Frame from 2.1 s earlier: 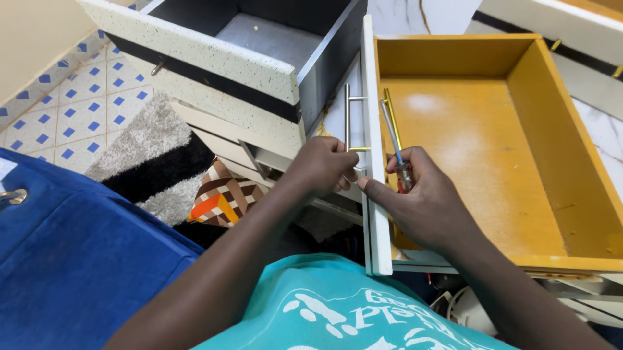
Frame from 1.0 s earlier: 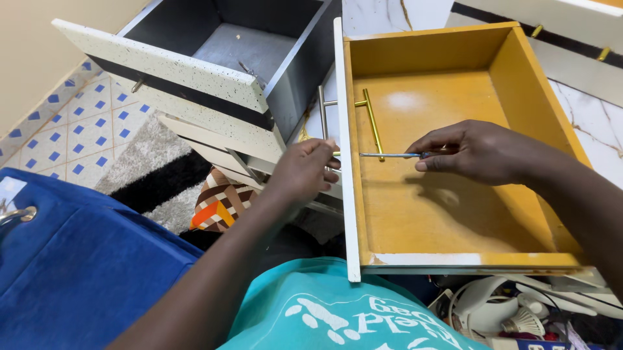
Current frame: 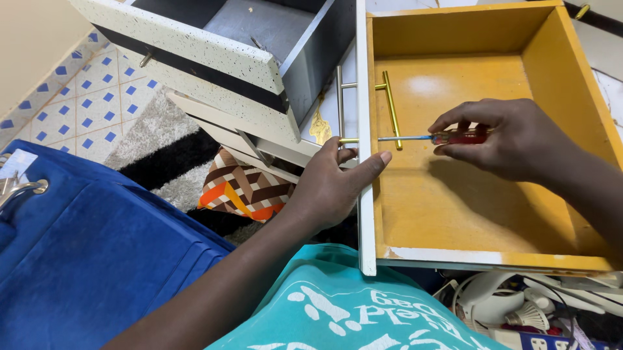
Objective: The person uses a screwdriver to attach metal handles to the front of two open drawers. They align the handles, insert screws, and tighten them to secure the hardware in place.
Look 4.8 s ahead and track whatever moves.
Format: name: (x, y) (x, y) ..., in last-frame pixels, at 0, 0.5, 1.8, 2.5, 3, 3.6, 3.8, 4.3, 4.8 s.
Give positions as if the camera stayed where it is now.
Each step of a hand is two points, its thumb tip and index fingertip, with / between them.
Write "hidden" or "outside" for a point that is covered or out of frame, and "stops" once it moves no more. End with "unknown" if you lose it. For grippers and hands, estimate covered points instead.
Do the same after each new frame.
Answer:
red-handled screwdriver: (433, 138) (431, 145) (429, 153) (430, 139) (424, 150) (432, 140) (432, 143) (433, 142) (429, 137)
left hand: (387, 157)/(339, 147) (388, 165)/(357, 154) (384, 176)/(356, 158) (391, 162)/(370, 160) (381, 191)/(381, 158) (383, 181)/(376, 157) (384, 181)/(374, 154) (383, 186)/(380, 159) (383, 178)/(378, 156)
right hand: (444, 151)/(439, 132) (428, 134)/(429, 160) (434, 150)/(441, 169) (443, 131)/(433, 138) (435, 149)/(436, 163) (445, 126)/(438, 138) (442, 134)/(432, 152) (435, 160)/(444, 139) (442, 126)/(431, 143)

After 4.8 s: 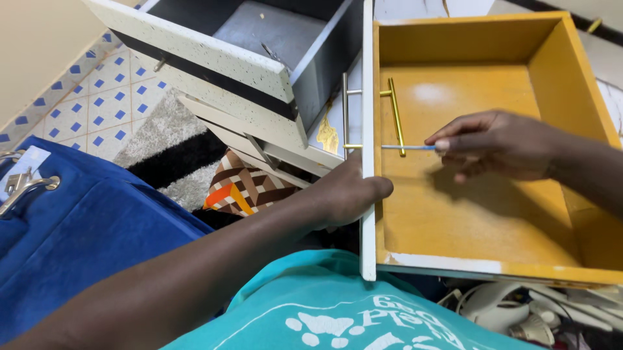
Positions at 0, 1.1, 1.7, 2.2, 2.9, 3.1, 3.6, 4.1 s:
red-handled screwdriver: (434, 148) (432, 157) (437, 156) (447, 145) (416, 152) (417, 155) (374, 115) (378, 107)
silver bar handle: (346, 117) (346, 117) (346, 117) (346, 117) (331, 120) (331, 121) (338, 122) (336, 115)
left hand: (386, 189)/(383, 166) (386, 191)/(387, 173) (385, 197)/(384, 176) (336, 163)/(331, 167) (336, 148)/(343, 154) (337, 150)/(342, 155) (341, 152)/(339, 153) (340, 141)/(336, 151)
right hand: (447, 137)/(436, 153) (446, 154)/(435, 150) (437, 176)/(446, 154) (438, 160)/(454, 156) (413, 162)/(418, 173) (413, 165)/(417, 176) (356, 131)/(364, 132) (362, 124)/(365, 127)

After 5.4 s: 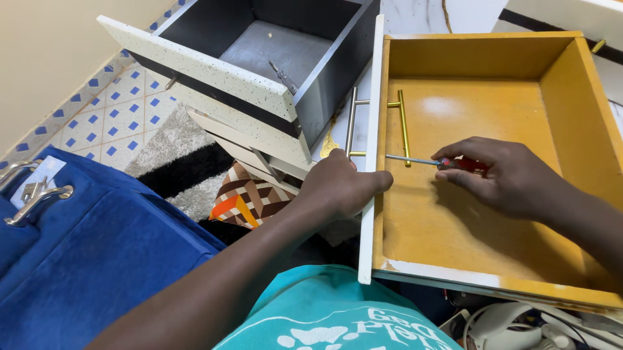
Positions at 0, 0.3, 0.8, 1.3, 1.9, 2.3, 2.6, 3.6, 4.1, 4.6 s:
red-handled screwdriver: (438, 163) (434, 161) (432, 166) (434, 158) (422, 146) (416, 160) (424, 160) (426, 161) (418, 155) (425, 161)
yellow drawer with white front: (487, 157) (483, 158) (478, 162) (481, 153) (477, 149) (479, 159) (480, 157) (482, 154) (471, 150) (471, 150)
left hand: (384, 183)/(342, 178) (385, 185)/(347, 192) (386, 196)/(348, 205) (386, 156)/(354, 190) (388, 165)/(362, 175) (390, 177)/(358, 185) (392, 178)/(366, 189) (381, 120)/(345, 120) (351, 82)/(374, 105) (350, 83)/(374, 100)
right hand: (440, 177)/(439, 157) (435, 175)/(426, 151) (426, 150)/(405, 160) (439, 167)/(432, 155) (438, 161)/(431, 145) (434, 172)/(417, 159) (432, 153)/(429, 162) (440, 172)/(424, 159) (446, 173)/(412, 157) (439, 163)/(427, 165)

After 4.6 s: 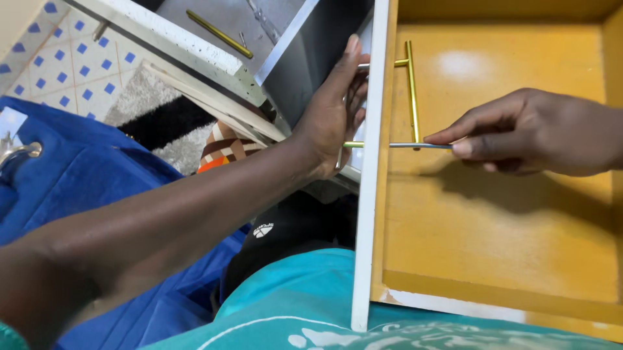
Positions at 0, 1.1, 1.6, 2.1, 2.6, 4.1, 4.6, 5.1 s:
red-handled screwdriver: (446, 146) (443, 146) (457, 163) (462, 149) (448, 147) (443, 143) (452, 131) (477, 144)
silver bar handle: (346, 107) (348, 98) (347, 105) (347, 95) (345, 100) (341, 94) (343, 87) (349, 108)
left hand: (350, 47)/(384, 68) (339, 56)/(371, 71) (347, 69)/(374, 63) (346, 64)/(373, 65) (344, 70)/(372, 69) (347, 69)/(371, 67) (345, 60)/(370, 66) (342, 120)/(362, 133)
right hand: (464, 151)/(447, 149) (466, 171)/(440, 145) (469, 149)/(447, 166) (480, 164)/(473, 127) (460, 155)/(442, 143) (460, 144)/(447, 142) (468, 139)/(461, 150) (467, 168)/(480, 185)

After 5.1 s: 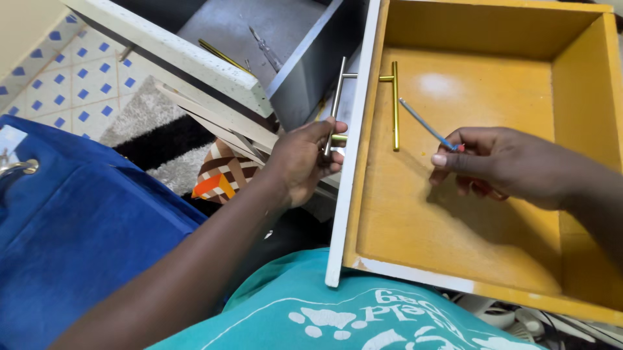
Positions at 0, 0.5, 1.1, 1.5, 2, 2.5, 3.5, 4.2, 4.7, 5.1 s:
red-handled screwdriver: (443, 141) (450, 143) (442, 159) (438, 155) (437, 152) (434, 148) (416, 152) (429, 153) (407, 139) (413, 153)
silver bar handle: (335, 107) (330, 122) (340, 129) (348, 113) (351, 111) (348, 110) (346, 85) stops
left hand: (329, 117)/(346, 130) (332, 140)/(335, 140) (336, 82)/(348, 90) (332, 54)/(359, 73) (329, 59)/(357, 76) (328, 57)/(357, 75) (338, 57)/(355, 82) (332, 52)/(362, 75) (330, 69)/(353, 81) (334, 79)/(356, 81)
right hand: (434, 161)/(447, 178) (439, 157)/(448, 174) (439, 180)/(437, 159) (442, 169)/(445, 152) (443, 169)/(447, 149) (440, 164)/(447, 142) (424, 163)/(416, 155) (442, 160)/(431, 146) (430, 166)/(413, 144) (423, 149)/(420, 155)

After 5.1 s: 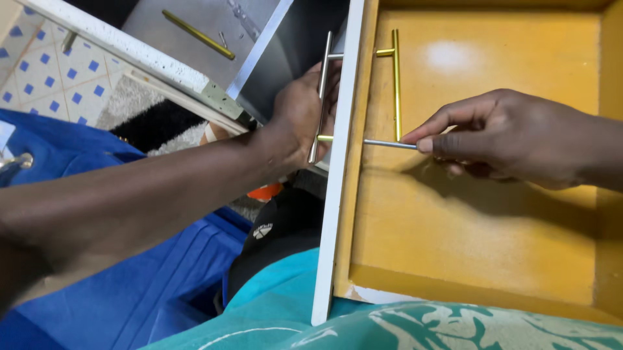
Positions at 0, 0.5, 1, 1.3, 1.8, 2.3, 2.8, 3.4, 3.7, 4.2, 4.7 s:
red-handled screwdriver: (419, 147) (438, 137) (500, 128) (505, 101) (414, 83) (431, 85) (421, 95) (508, 187) (533, 260) (622, 309) outside
gold bar handle: (397, 85) (397, 85) (397, 85) (397, 85) (394, 83) (396, 85) (411, 100) (386, 139) (300, 91) (302, 90) (339, 107)
yellow drawer with white front: (496, 131) (496, 131) (496, 131) (496, 131) (496, 131) (496, 131) (496, 131) (496, 131) (496, 131) (489, 141) (510, 144)
silver bar handle: (320, 97) (314, 98) (247, 169) (243, 186) (247, 192) (233, 200) (124, 313) stops
left hand: (322, 62)/(349, 62) (321, 51)/(348, 57) (322, 53)/(339, 84) (328, 64)/(336, 94) (337, 77)/(340, 96) (332, 76)/(335, 96) (276, 147)/(286, 148) (370, 185)/(391, 189) (294, 134)/(303, 157) (334, 151)/(306, 147) (350, 193)/(322, 168)
right hand: (431, 143)/(427, 148) (439, 123)/(419, 136) (487, 183)/(518, 111) (477, 148)/(507, 119) (385, 119)/(425, 99) (396, 120)/(435, 111) (400, 135)/(419, 117) (437, 241)/(467, 181) (474, 289)/(475, 256) (527, 313)/(567, 339) (519, 306)/(601, 324)

